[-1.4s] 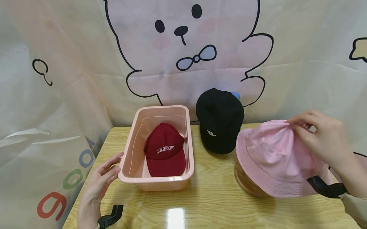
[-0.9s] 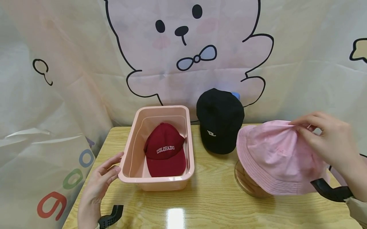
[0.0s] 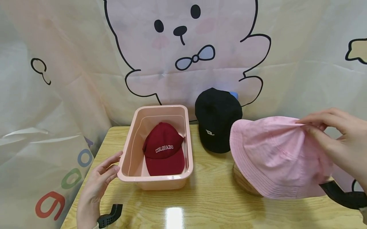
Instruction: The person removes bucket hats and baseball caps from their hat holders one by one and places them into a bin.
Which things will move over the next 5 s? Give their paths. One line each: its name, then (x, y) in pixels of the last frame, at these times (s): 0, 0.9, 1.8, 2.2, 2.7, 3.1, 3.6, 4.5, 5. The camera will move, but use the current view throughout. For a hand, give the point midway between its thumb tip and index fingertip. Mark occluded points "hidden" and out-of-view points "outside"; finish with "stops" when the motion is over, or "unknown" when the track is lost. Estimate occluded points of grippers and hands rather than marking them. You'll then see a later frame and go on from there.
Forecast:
pink bucket hat: (279, 156) (271, 150) (255, 144) (248, 143) (241, 141) (237, 141) (226, 140) (209, 134) (199, 132)
right hand: (310, 124) (297, 115) (279, 107) (272, 105) (262, 103) (257, 103) (243, 100) (220, 93) (207, 89)

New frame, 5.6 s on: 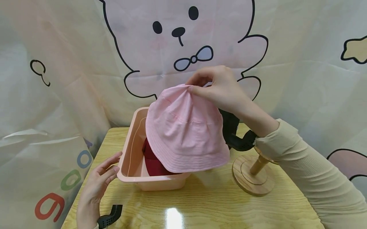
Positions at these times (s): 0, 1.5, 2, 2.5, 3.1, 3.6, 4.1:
pink bucket hat: (186, 130) (157, 134) (155, 137) (155, 138) (165, 141) (164, 145) (164, 148)
right hand: (190, 88) (157, 95) (155, 100) (155, 102) (168, 107) (167, 115) (167, 123)

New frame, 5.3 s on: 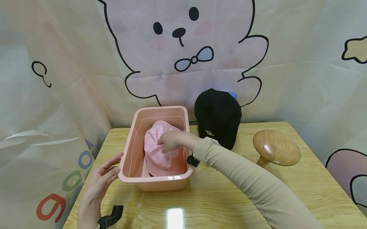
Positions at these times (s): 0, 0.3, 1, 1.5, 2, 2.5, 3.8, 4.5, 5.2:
right hand: (162, 149) (163, 154) (167, 146) (171, 140) (175, 132) (184, 125) (203, 111) (209, 103) (210, 103)

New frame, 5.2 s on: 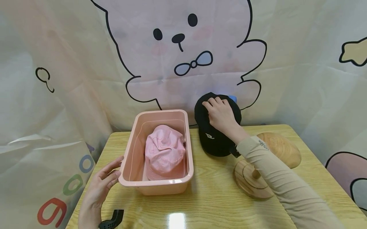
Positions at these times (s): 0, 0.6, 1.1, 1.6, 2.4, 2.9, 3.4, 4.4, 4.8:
black baseball cap with letter R: (217, 124) (217, 123) (215, 123) (215, 122) (215, 121) (217, 121) (214, 121) (210, 121) (206, 121)
right hand: (209, 106) (211, 105) (214, 103) (217, 101) (222, 95) (223, 93) (223, 90) (219, 88) (217, 88)

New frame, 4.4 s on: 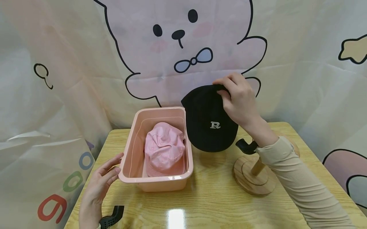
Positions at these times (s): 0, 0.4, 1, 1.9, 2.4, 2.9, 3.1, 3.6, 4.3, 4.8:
black baseball cap with letter R: (211, 118) (208, 118) (195, 121) (169, 130) (160, 135) (155, 143) (157, 144) (160, 148) stops
right hand: (220, 86) (218, 85) (205, 85) (173, 95) (159, 101) (154, 112) (153, 116) (157, 123) (157, 124) (159, 122)

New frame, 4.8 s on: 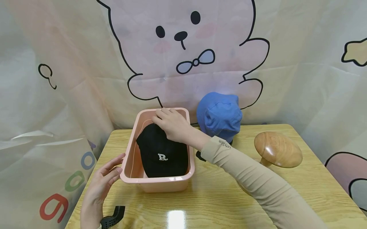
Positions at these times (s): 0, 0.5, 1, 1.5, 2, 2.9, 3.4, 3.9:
right hand: (161, 123) (160, 139) (162, 144) (166, 147) (167, 149) (174, 137) (180, 131) (188, 127)

